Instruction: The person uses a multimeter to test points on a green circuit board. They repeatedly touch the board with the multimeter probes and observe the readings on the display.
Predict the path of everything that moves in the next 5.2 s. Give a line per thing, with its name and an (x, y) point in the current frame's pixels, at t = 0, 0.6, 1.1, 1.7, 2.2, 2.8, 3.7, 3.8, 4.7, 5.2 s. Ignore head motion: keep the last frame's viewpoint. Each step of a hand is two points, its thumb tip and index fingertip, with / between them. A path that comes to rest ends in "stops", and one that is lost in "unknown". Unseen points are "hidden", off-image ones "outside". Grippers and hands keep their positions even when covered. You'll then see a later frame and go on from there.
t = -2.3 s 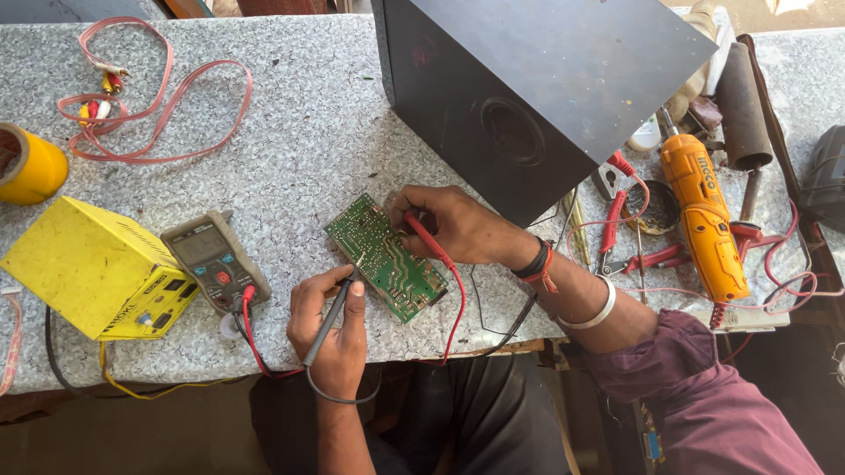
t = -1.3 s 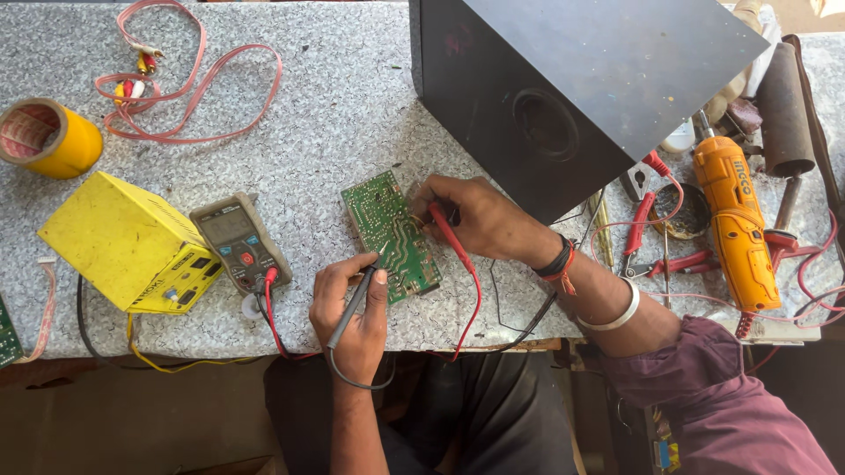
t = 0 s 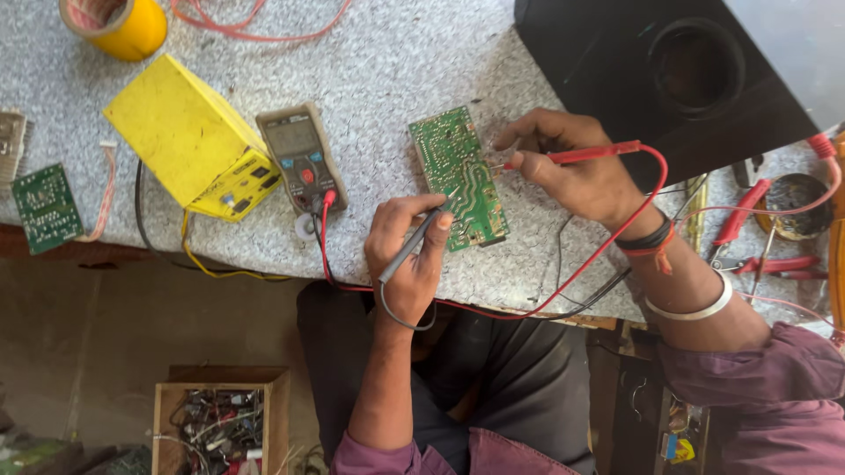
red multimeter probe: (581, 156) (563, 166) (570, 160) (564, 166) (566, 165) (567, 165) (558, 164) (554, 166) (524, 174) (522, 175)
dark grey multimeter probe: (415, 239) (405, 246) (399, 248) (393, 247) (393, 232) (400, 231) (405, 231) stops
left hand: (451, 213)/(439, 200) (446, 212)/(440, 205) (440, 213)/(437, 212) (414, 217)/(426, 204) (422, 203)/(413, 194) (427, 201)/(417, 192) (430, 200)/(420, 190) stops
right hand: (513, 157)/(504, 151) (504, 172)/(520, 187) (513, 152)/(534, 182) (503, 165)/(527, 183) (505, 164)/(536, 181) (507, 164)/(536, 180) (510, 182)/(529, 166) (508, 189)/(522, 172) (505, 191)/(497, 173) (505, 190)/(495, 174)

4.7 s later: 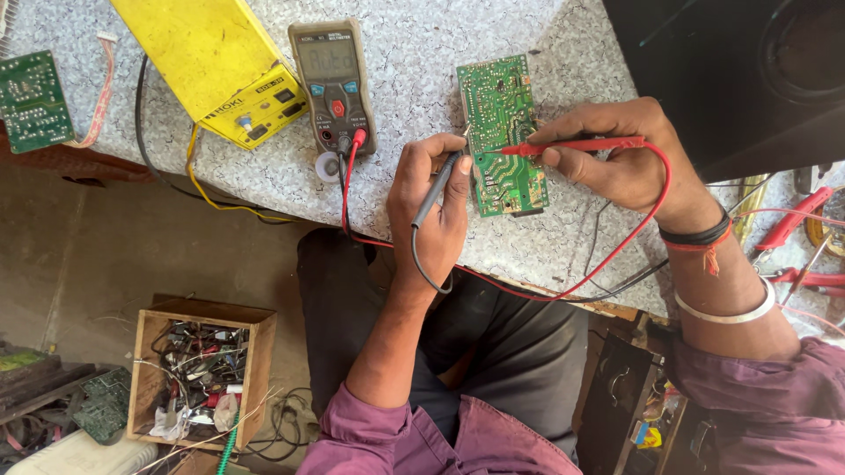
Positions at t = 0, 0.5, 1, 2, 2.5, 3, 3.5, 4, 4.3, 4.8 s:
red multimeter probe: (570, 146) (568, 147) (568, 148) (563, 148) (564, 151) (595, 150) (609, 148) (608, 135) (608, 128) (602, 129)
right hand: (546, 162)/(539, 141) (546, 160)/(536, 142) (547, 164)/(537, 142) (542, 165)/(533, 144) (544, 165)/(536, 147) (572, 158)/(561, 150) (583, 154)/(575, 152) (585, 139)/(575, 132) (583, 130)/(576, 127) (578, 129)/(569, 121)

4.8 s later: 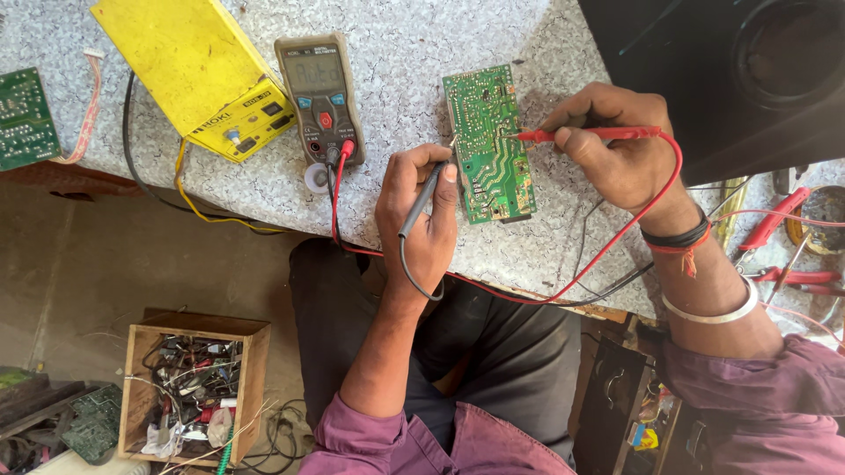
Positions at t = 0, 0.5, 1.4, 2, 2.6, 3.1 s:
red multimeter probe: (586, 135) (583, 134) (585, 134) (585, 134) (585, 134) (547, 137)
dark grey multimeter probe: (421, 198) (422, 197) (431, 176) (439, 171) stops
left hand: (451, 167)/(445, 156) (453, 168)/(444, 155) (442, 173)/(434, 128) (450, 167)/(439, 126) stops
right hand: (563, 136)/(554, 128) (564, 138)/(550, 129) (561, 135)/(554, 128) (562, 137)/(551, 128) (563, 135)/(553, 127) (539, 152)/(532, 130)

